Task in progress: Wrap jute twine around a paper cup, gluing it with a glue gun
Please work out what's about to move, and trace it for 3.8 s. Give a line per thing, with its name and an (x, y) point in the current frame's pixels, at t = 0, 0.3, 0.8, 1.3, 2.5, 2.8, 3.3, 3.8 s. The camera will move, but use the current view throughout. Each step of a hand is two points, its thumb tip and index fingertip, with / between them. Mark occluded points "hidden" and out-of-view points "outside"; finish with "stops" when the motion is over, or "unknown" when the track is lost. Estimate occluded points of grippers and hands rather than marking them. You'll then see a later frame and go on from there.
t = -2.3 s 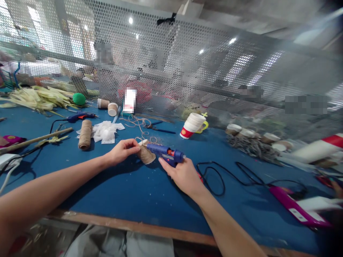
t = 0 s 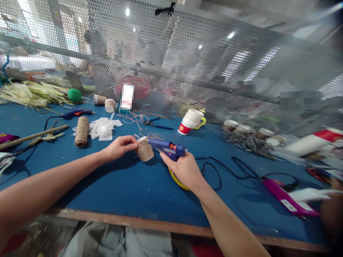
twine-wrapped paper cup: (145, 150) (144, 150) (144, 150) (144, 150) (143, 149) (142, 158) (144, 158) (145, 164)
blue glue gun: (169, 148) (171, 146) (171, 146) (171, 147) (174, 140) (178, 145) stops
loose strand of jute twine: (140, 128) (140, 128) (140, 128) (140, 128) (140, 128) (139, 129) (145, 134) (147, 136)
left hand: (138, 146)/(137, 147) (138, 146)/(136, 147) (138, 146)/(137, 147) (138, 146)/(136, 147) (137, 144)/(135, 146) (139, 151)/(137, 153) (140, 149)/(139, 151) (139, 153)/(138, 155)
right hand: (162, 153)/(162, 155) (164, 151)/(164, 154) (164, 151)/(168, 160) (164, 151)/(169, 161) (174, 136)/(175, 139) (138, 141)/(143, 144) (155, 143)/(155, 144) (157, 148)/(160, 151)

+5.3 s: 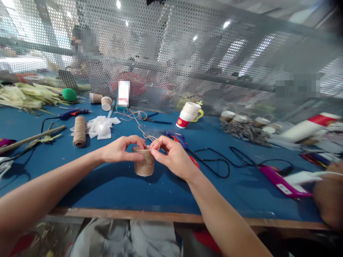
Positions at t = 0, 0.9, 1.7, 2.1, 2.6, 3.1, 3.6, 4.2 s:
twine-wrapped paper cup: (144, 163) (143, 159) (142, 152) (140, 148) (139, 146) stops
blue glue gun: (176, 138) (176, 138) (178, 128) (178, 124) (166, 143) (164, 147) (166, 146) (167, 145)
loose strand of jute twine: (144, 133) (140, 128) (137, 124) stops
left hand: (143, 158)/(142, 153) (145, 152)/(142, 153) (140, 147)/(138, 147) (138, 143)/(136, 143) stops

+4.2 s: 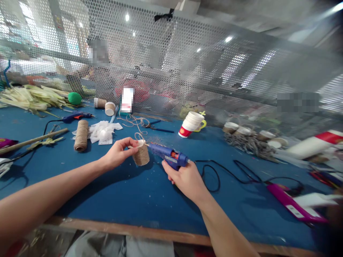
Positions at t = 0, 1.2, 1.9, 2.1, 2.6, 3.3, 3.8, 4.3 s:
twine-wrapped paper cup: (140, 153) (141, 155) (141, 154) (141, 154) (142, 154) (143, 159) (143, 162) (146, 168)
blue glue gun: (169, 156) (168, 158) (171, 155) (172, 155) (183, 140) hidden hidden (177, 147)
loose strand of jute twine: (139, 132) (139, 132) (139, 132) (139, 132) (139, 132) (139, 132) (145, 136) (150, 138)
left hand: (140, 149)/(136, 149) (140, 150)/(136, 150) (140, 149)/(136, 149) (140, 150)/(136, 150) (140, 149)/(136, 149) (142, 153)/(137, 153) (143, 155)/(139, 156) (143, 157)/(139, 158)
right hand: (163, 162)/(169, 172) (162, 164)/(168, 174) (165, 162)/(171, 172) (165, 161)/(170, 171) (177, 144)/(178, 149) (153, 143)/(155, 143) (156, 145)/(158, 149) (156, 149)/(160, 154)

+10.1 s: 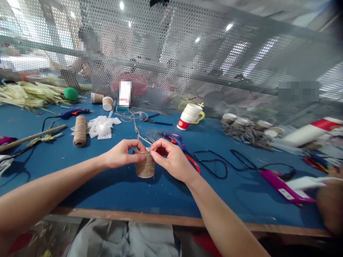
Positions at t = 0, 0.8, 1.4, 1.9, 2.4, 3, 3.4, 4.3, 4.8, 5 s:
twine-wrapped paper cup: (145, 164) (143, 162) (146, 157) (147, 146) (147, 158) (147, 154) (143, 154) (141, 146) stops
left hand: (146, 157)/(142, 156) (145, 152)/(141, 154) (145, 150)/(140, 151) (142, 145)/(138, 146) (145, 151)/(142, 152) (149, 152)/(146, 138) (151, 156)/(147, 142) (151, 156)/(141, 133) (147, 158)/(139, 131) (150, 160)/(141, 134)
right hand: (151, 152)/(152, 153) (150, 153)/(151, 154) (151, 151)/(149, 152) (140, 167)/(134, 167) (147, 152)/(148, 149) (156, 144)/(157, 146) (153, 146)/(153, 150) (163, 134)/(156, 132) (145, 152)/(146, 147) (145, 152)/(148, 151)

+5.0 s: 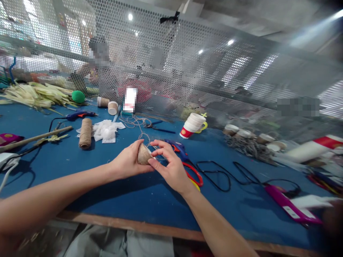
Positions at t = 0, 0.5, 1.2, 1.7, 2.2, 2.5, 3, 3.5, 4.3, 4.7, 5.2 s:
twine-wrapped paper cup: (144, 155) (145, 158) (145, 161) (146, 161) (146, 161) (146, 162) (136, 138) (134, 137) (134, 140) (137, 143) (149, 160)
scissors with red and yellow handles: (188, 172) (188, 172) (188, 172) (188, 172) (188, 172) (188, 172) (188, 172) (174, 168) (185, 165) (174, 167) (175, 175)
left hand: (154, 168)/(145, 141) (156, 171)/(145, 143) (156, 173)/(146, 149) (157, 174)/(146, 148) (156, 173)/(145, 147) (157, 170)/(150, 156) (140, 133)/(142, 133) (134, 129)/(139, 131) (131, 124)/(144, 134) (133, 126)/(141, 128) (146, 147)/(146, 148)
right hand: (150, 159)/(153, 159) (152, 155)/(152, 159) (152, 155)/(153, 161) (152, 154)/(150, 159) (157, 150)/(153, 159) (157, 151)/(154, 157) (181, 154)/(178, 153) (178, 175)/(174, 161) (172, 173)/(178, 153) (174, 173)/(173, 159) (156, 150)/(156, 149)

